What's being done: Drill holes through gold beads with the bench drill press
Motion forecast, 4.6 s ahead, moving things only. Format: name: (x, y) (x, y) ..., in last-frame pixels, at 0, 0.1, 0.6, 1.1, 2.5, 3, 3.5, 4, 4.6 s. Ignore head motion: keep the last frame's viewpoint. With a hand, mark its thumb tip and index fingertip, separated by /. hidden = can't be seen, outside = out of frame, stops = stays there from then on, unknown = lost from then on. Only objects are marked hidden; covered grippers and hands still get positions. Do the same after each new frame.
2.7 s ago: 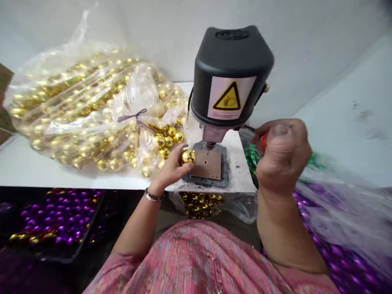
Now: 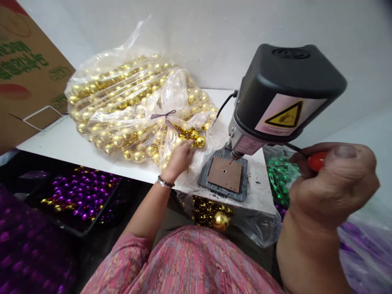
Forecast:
drill press lever with red knob: (318, 162) (318, 163) (314, 165) (314, 163) (287, 179) (276, 176) (323, 151) (318, 159) (309, 167)
gold bead: hidden hidden (201, 152) (219, 164) (228, 167) (227, 168) (226, 177) hidden hidden
gold bead: hidden hidden hidden hidden hidden hidden hidden (199, 149) (198, 159)
left hand: (193, 148)/(195, 141) (185, 143)/(187, 134) (198, 151)/(201, 142) (222, 168)/(220, 159) (229, 175)/(229, 166) (228, 176)/(229, 167) (226, 189)/(228, 170) (198, 152)/(201, 144) (195, 153)/(199, 152)
right hand: (351, 147)/(303, 153) (348, 148)/(301, 154) (337, 152)/(298, 155) (343, 149)/(299, 154) (284, 174)/(275, 174) (271, 179)/(268, 175) (353, 124)/(313, 147) (340, 141)/(302, 152) (327, 155)/(294, 158)

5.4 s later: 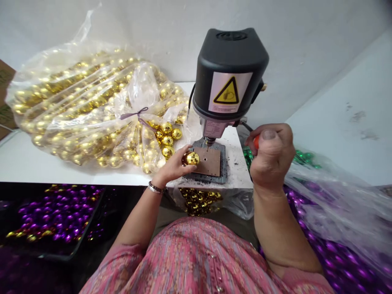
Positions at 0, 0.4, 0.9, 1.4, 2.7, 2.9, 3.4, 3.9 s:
drill press lever with red knob: (258, 142) (257, 143) (260, 138) (254, 147) (261, 136) (265, 131) (263, 135) (261, 140)
gold bead: (192, 159) (199, 155) (207, 155) (207, 156) (207, 157) (205, 160) (203, 185) hidden
left hand: (194, 166)/(192, 147) (202, 161)/(197, 150) (207, 164)/(209, 149) (207, 164)/(208, 150) (207, 165)/(209, 151) (205, 168)/(206, 152) (203, 196)/(206, 174) (168, 150)/(166, 151)
right hand: (266, 131)/(250, 136) (266, 132)/(250, 136) (268, 124)/(252, 135) (253, 142)/(246, 148) (267, 126)/(254, 136) (276, 108)/(262, 129) (276, 117)/(258, 130) (270, 125)/(255, 134)

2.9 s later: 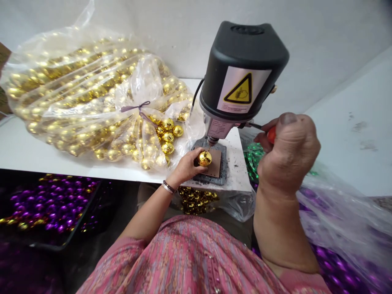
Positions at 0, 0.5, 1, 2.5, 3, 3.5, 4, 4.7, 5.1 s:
drill press lever with red knob: (273, 135) (271, 138) (267, 143) (277, 124) (255, 155) (249, 158) (274, 131) (271, 140) (268, 144)
gold bead: (205, 159) (201, 184) hidden hidden hidden hidden hidden hidden hidden
gold bead: (168, 148) (168, 148) (169, 148) (205, 155) (207, 155) (208, 155) (206, 157) hidden hidden
gold bead: hidden hidden hidden hidden hidden hidden hidden (170, 136) (181, 142)
left hand: (205, 168)/(207, 151) (201, 196)/(205, 173) (168, 146)/(166, 148) (207, 161)/(206, 147) (209, 162)/(209, 149) (210, 163)/(210, 152) (207, 167)/(208, 150) (171, 133)/(167, 135) (183, 140)/(182, 136)
right hand: (289, 111)/(270, 133) (287, 121)/(265, 133) (280, 129)/(261, 137) (299, 95)/(276, 128) (253, 150)/(246, 154) (248, 156)/(240, 153) (292, 114)/(264, 133) (281, 124)/(259, 134) (277, 131)/(257, 139)

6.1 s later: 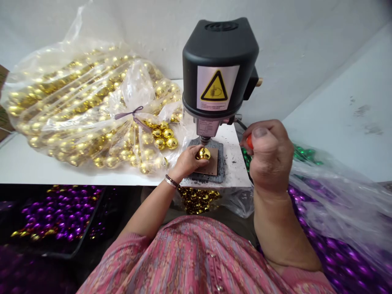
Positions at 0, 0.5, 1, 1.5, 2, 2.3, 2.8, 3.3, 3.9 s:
drill press lever with red knob: (251, 142) (244, 151) (237, 155) (259, 130) (256, 137) (254, 137) (264, 77) (264, 74) (250, 144)
gold bead: (204, 154) (204, 155) (204, 155) (201, 174) hidden hidden hidden hidden hidden
gold bead: hidden hidden hidden hidden (173, 142) (180, 144) (196, 151) (201, 153) (204, 155)
left hand: (206, 161)/(205, 147) (207, 160)/(206, 152) (207, 162)/(206, 152) (200, 180)/(203, 161) (177, 146)/(173, 142) (183, 146)/(179, 138) (202, 153)/(198, 147) (205, 158)/(202, 147) (208, 161)/(207, 151)
right hand: (257, 129)/(243, 136) (239, 148)/(236, 152) (234, 156)/(232, 154) (273, 106)/(251, 127) (264, 122)/(247, 133) (262, 120)/(245, 136) (279, 40)/(260, 77) (277, 37)/(262, 72) (248, 140)/(240, 146)

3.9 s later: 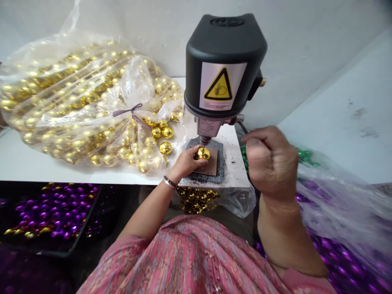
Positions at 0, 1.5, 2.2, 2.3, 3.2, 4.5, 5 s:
drill press lever with red knob: (252, 145) (261, 132) (254, 142) (254, 143) (251, 147) (248, 152) (249, 152)
gold bead: (203, 154) (197, 205) hidden hidden hidden hidden hidden
gold bead: (165, 148) (165, 148) (178, 149) (180, 149) (180, 151) (169, 136) outside
left hand: (207, 161)/(206, 150) (183, 155)/(185, 147) (181, 156)/(179, 141) (183, 157)/(180, 140) (174, 148)/(184, 148) (173, 143)/(169, 132) (61, 156)/(53, 154)
right hand: (251, 141)/(242, 147) (270, 110)/(251, 129) (261, 128)/(244, 135) (262, 129)/(244, 135) (256, 135)/(242, 137) (252, 146)/(241, 145) (249, 145)/(241, 144)

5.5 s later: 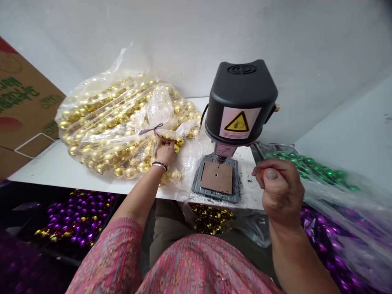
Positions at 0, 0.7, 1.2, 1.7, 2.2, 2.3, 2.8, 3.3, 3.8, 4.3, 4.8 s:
drill press lever with red knob: (265, 176) (277, 156) (283, 103) (287, 142) (265, 171) (262, 170) (256, 175) (278, 160) (273, 167) stops
gold bead: (175, 148) (205, 169) (211, 168) (217, 171) (219, 171) (218, 171) (219, 171) (216, 185) hidden hidden hidden
gold bead: hidden hidden hidden hidden hidden hidden hidden hidden hidden (190, 155) (209, 167)
left hand: (173, 152)/(173, 145) (211, 178)/(208, 163) (216, 173)/(213, 162) (220, 179)/(218, 161) (221, 179)/(220, 163) (221, 179)/(220, 163) (221, 179)/(221, 165) (218, 197)/(220, 177) (172, 149)/(174, 144) (193, 161)/(194, 156) (213, 173)/(209, 162)
right hand: (264, 172)/(256, 166) (283, 139)/(267, 155) (305, 73)/(276, 103) (286, 121)/(279, 144) (257, 160)/(244, 164) (259, 164)/(247, 155) (253, 170)/(244, 161) (283, 133)/(262, 143) (280, 147)/(261, 163) (283, 149)/(256, 157) (280, 150)/(253, 154)

